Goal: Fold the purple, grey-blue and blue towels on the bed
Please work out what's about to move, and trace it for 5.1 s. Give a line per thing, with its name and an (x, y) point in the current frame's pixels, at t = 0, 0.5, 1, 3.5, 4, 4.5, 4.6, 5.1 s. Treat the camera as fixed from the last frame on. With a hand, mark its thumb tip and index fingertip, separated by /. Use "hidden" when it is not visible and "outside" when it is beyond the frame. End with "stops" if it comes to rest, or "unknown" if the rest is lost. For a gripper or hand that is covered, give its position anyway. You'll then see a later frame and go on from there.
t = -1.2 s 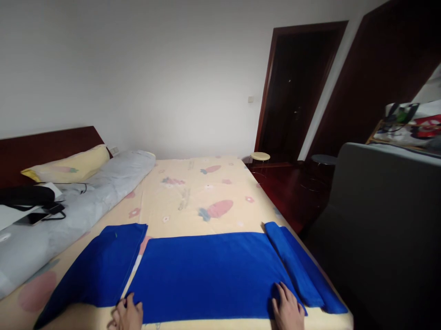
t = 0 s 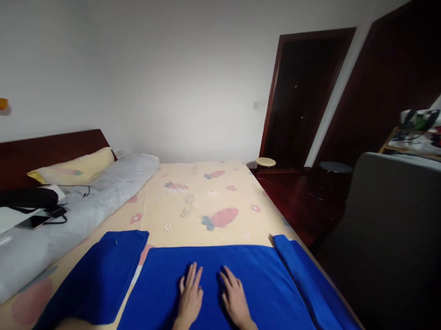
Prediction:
blue towel: (213, 290) (213, 290) (213, 290) (214, 285) (213, 284) (212, 275) (216, 280) (206, 266)
left hand: (195, 291)/(202, 269) (156, 285)/(156, 272) (198, 270)/(201, 256) (213, 257)/(213, 253) (216, 248)/(212, 243) (199, 217)/(197, 222) (188, 214)/(186, 218) (159, 226)/(161, 220)
right hand: (226, 293)/(219, 274) (273, 281)/(273, 270) (229, 270)/(225, 256) unknown

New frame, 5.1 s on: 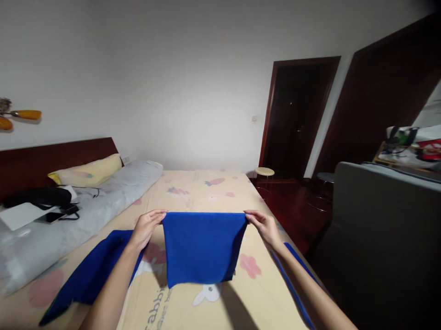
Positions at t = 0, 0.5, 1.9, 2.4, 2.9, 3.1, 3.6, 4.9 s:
blue towel: (203, 247) (203, 245) (204, 246) (204, 220) (209, 255) (212, 271) (213, 284) (214, 283)
left hand: (167, 214)/(168, 211) (165, 217)/(163, 213) (165, 216)/(164, 216) (178, 195)/(176, 196) (183, 281)/(179, 282) (177, 312)/(180, 312) outside (199, 322)/(203, 298)
right hand: (246, 215)/(244, 213) (245, 208)/(242, 207) (242, 210)/(244, 215) (233, 191)/(236, 196) (246, 273)/(247, 281) (251, 306)/(252, 315) (256, 327)/outside (227, 320)/(222, 300)

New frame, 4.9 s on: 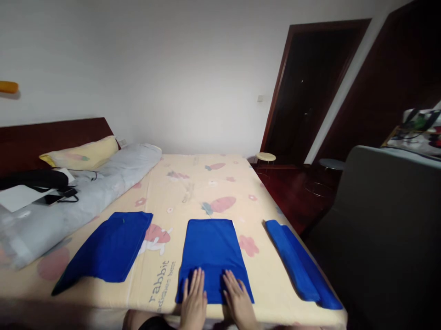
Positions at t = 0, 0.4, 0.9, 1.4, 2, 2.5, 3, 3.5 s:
left hand: (200, 293)/(204, 273) (189, 292)/(191, 274) (206, 281)/(208, 265) (206, 280)/(210, 265) (202, 264)/(206, 251) (195, 245)/(196, 234) (202, 238)/(203, 228) (197, 231)/(195, 222)
right hand: (225, 291)/(222, 275) (237, 292)/(235, 275) (219, 281)/(215, 266) (216, 276)/(213, 262) (220, 265)/(219, 252) (226, 244)/(229, 234) (213, 241)/(212, 231) (223, 230)/(225, 221)

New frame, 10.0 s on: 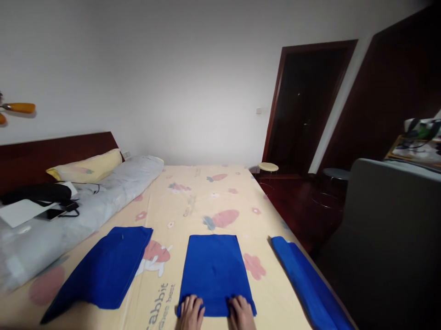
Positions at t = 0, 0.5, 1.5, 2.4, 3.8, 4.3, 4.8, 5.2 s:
blue towel: (215, 274) (215, 275) (215, 272) (214, 270) (215, 283) stops
left hand: (200, 307)/(204, 303) (175, 318)/(182, 298) (181, 301)/(186, 293) unknown
right hand: (231, 307)/(226, 303) (245, 314)/(241, 304) (245, 306)/(241, 298) (223, 303)/(219, 301) (254, 307)/(250, 303) (223, 314)/(220, 309) (240, 317)/(235, 311) (246, 323)/(237, 307)

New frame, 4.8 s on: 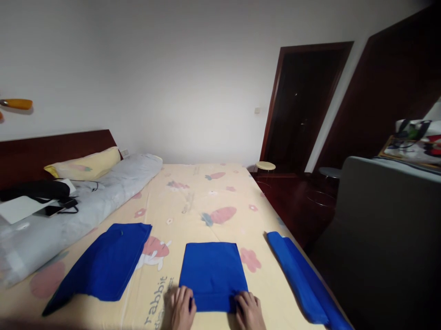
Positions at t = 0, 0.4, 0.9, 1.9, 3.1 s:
left hand: (189, 299)/(194, 298) (187, 314)/(193, 295) (174, 309)/(185, 300) (196, 301)/(199, 288) (177, 302)/(188, 287)
right hand: (236, 306)/(232, 301) (242, 312)/(234, 297) (251, 307)/(242, 302) (230, 305)/(224, 292) (245, 299)/(237, 286)

